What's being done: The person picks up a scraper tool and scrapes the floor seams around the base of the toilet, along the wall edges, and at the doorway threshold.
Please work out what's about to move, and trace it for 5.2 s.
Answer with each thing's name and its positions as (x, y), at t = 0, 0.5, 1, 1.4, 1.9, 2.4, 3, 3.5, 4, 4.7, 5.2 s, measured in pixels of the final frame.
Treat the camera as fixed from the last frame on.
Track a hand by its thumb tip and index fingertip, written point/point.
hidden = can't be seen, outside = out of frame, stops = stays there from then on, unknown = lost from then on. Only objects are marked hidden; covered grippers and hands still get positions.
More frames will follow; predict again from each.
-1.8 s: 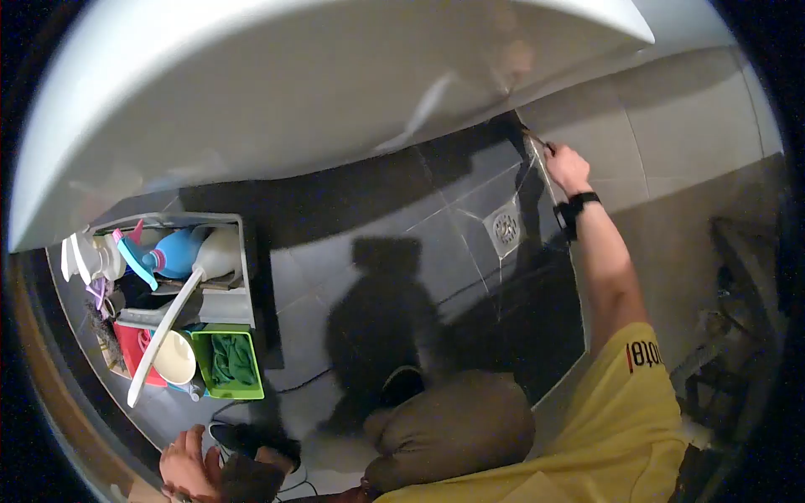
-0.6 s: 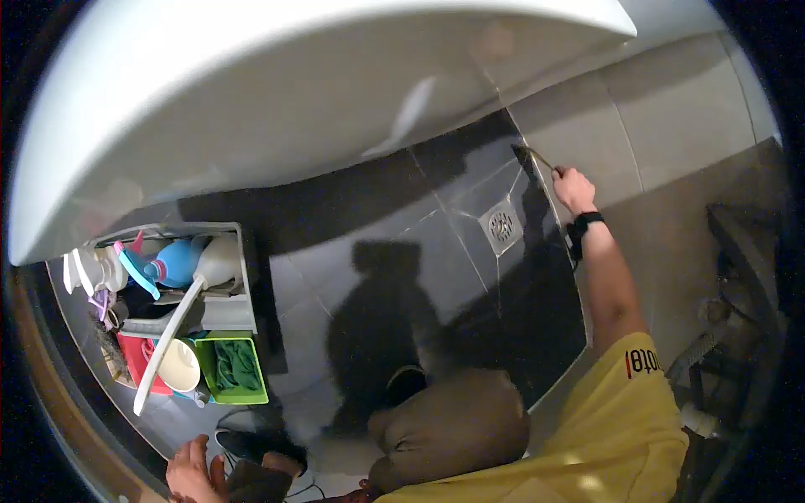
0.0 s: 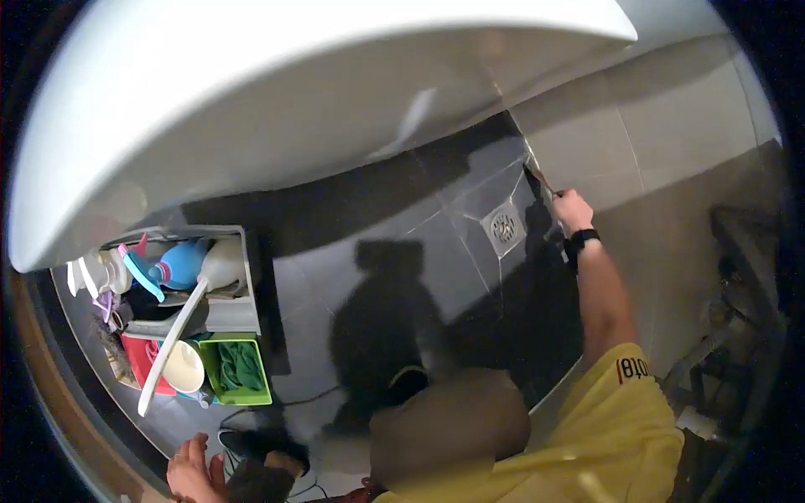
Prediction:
narrow dark scraper brush: (541, 179) (528, 147) (525, 139) (524, 135) (526, 146) (525, 132) (518, 120) (523, 132) (521, 137) (522, 129) (524, 131)
right hand: (555, 192)/(563, 194) (541, 158)/(552, 161) (540, 145)/(548, 148) (538, 142)/(546, 142) (535, 146)/(544, 146) (533, 143)/(540, 145) (525, 128)/(532, 133) (530, 140)/(535, 140) (543, 150)/(548, 151) (538, 143)/(544, 145) (539, 145)/(543, 147)

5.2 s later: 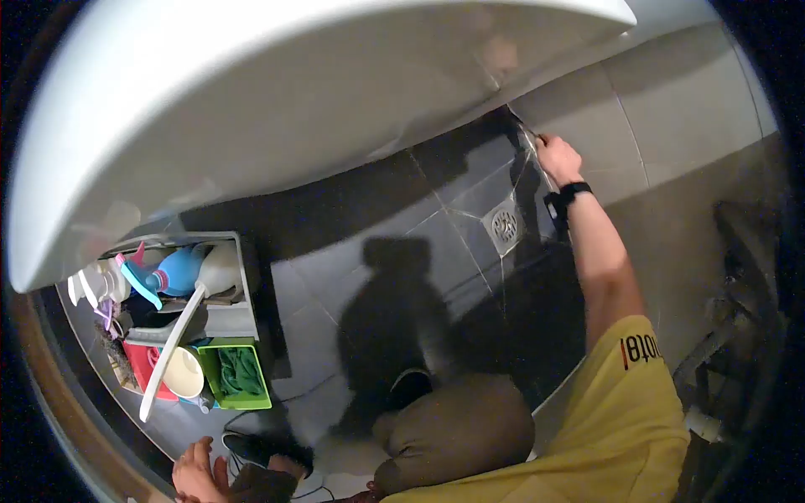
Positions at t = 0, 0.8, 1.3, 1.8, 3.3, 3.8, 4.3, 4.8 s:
narrow dark scraper brush: (523, 126) (554, 206) (559, 217) (566, 225) (562, 218) (558, 203) (555, 195) (563, 226)
right hand: (539, 140)/(543, 142) (569, 225)/(571, 223) (573, 234)/(574, 230) (578, 232)/(580, 229) (576, 230)/(579, 229) (571, 221)/(577, 222) (571, 212)/(575, 212) (575, 244)/(578, 242)

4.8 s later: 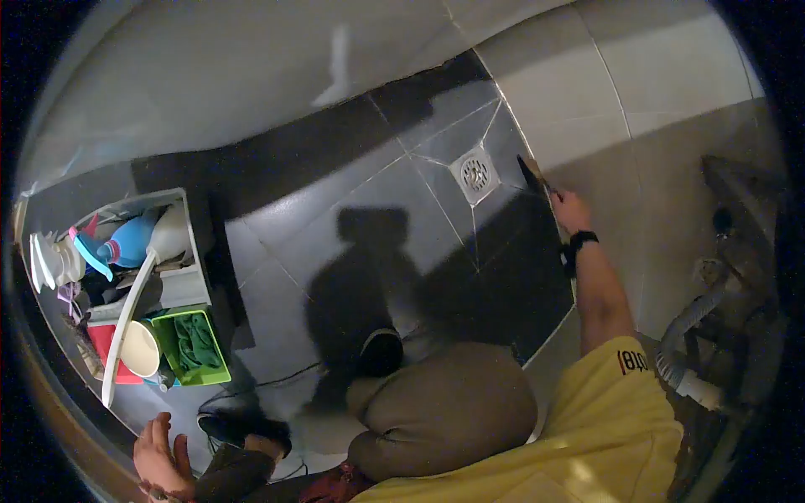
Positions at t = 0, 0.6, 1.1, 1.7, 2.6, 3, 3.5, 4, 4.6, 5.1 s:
narrow dark scraper brush: (538, 176) (555, 213) (541, 187) (529, 174) (526, 147) (538, 177) (535, 185) (533, 185) (548, 194) (549, 195)
right hand: (552, 194)/(555, 193) (567, 228)/(570, 229) (548, 207)/(551, 212) (532, 184)/(536, 188) (536, 154)/(542, 158) (546, 199)/(552, 194) (549, 203)/(551, 199) (547, 197)/(553, 202) (561, 210)/(565, 211) (561, 216)/(565, 214)

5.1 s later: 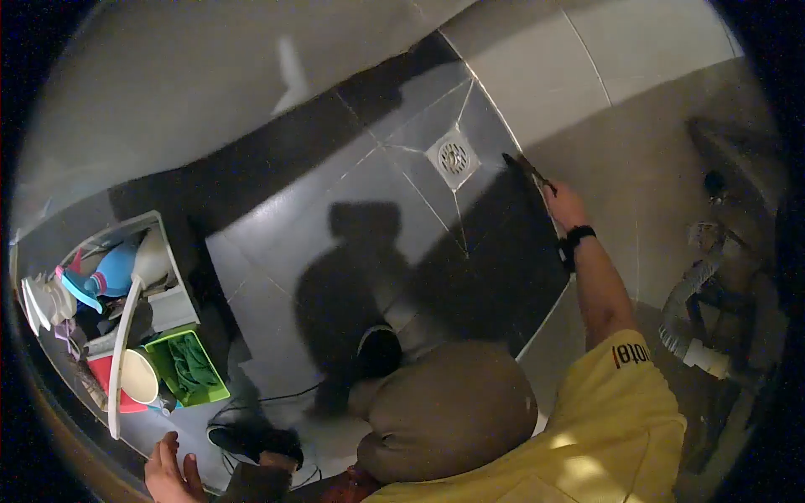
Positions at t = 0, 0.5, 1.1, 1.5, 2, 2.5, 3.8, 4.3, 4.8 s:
narrow dark scraper brush: (532, 171) (563, 271) (543, 202) (557, 222) (558, 226) (563, 240) (560, 223) (553, 223) (530, 227)
left hand: (187, 462)/(169, 436) (195, 446)/(185, 419) (255, 493)/(238, 472) outside/(266, 491) outside/(269, 488) (263, 435)/(253, 413) (212, 401)/(210, 396) (196, 434)/(192, 429) (167, 419)/(159, 419)
right hand: (546, 191)/(550, 189) (561, 277)/(567, 274) (549, 225)/(555, 217) (563, 231)/(567, 226) (568, 240)/(569, 234) (570, 254)/(571, 246) (567, 237)/(569, 235) (564, 239)/(565, 236) (532, 240)/(535, 232)

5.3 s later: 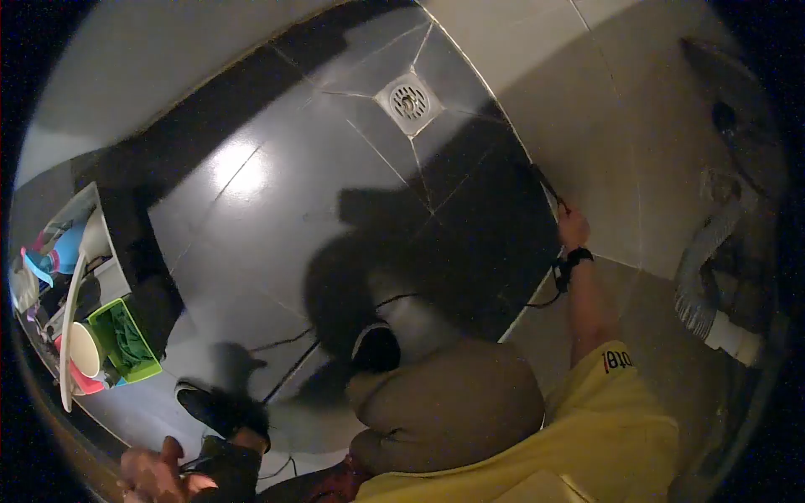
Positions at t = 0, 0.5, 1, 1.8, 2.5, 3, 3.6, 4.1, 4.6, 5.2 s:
narrow dark scraper brush: (548, 187) (546, 179) (549, 183) (549, 194) (553, 196) (551, 183) (552, 195) (548, 180) (548, 195) (558, 209)
left hand: (198, 469)/(178, 442) (128, 492)/(118, 472) outside/(169, 497) (229, 451)/(234, 432) (255, 457)/(257, 440) (258, 460)/(261, 443) (261, 464)/(260, 445) (261, 468)/(263, 447) (256, 467)/(254, 449) (253, 465)/(257, 449)

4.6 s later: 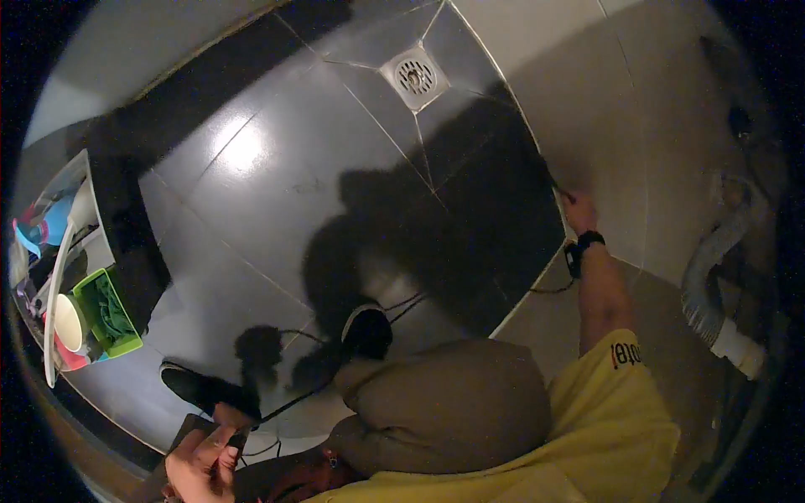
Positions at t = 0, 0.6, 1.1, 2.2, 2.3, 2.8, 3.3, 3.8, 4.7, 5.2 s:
narrow dark scraper brush: (553, 184) (563, 198) (557, 180) (555, 172) (551, 168) (562, 195) (565, 214) (563, 204) (572, 227) (569, 224)
left hand: (232, 451)/(231, 433) (230, 450)/(234, 433) (236, 452)/(237, 434) (237, 447)/(243, 434) (235, 448)/(239, 435) (230, 444)/(236, 433) (234, 443)/(237, 426) (236, 441)/(240, 421) (257, 433)/(251, 410) (246, 422)/(249, 406)
right hand: (566, 194)/(568, 186) (572, 204)/(575, 198) (572, 189)/(573, 184) (567, 194)/(569, 189) (564, 184)/(566, 177) (571, 200)/(574, 195) (574, 227)/(576, 221) (575, 223)/(577, 218) (578, 242)/(582, 235) (573, 238)/(574, 233)

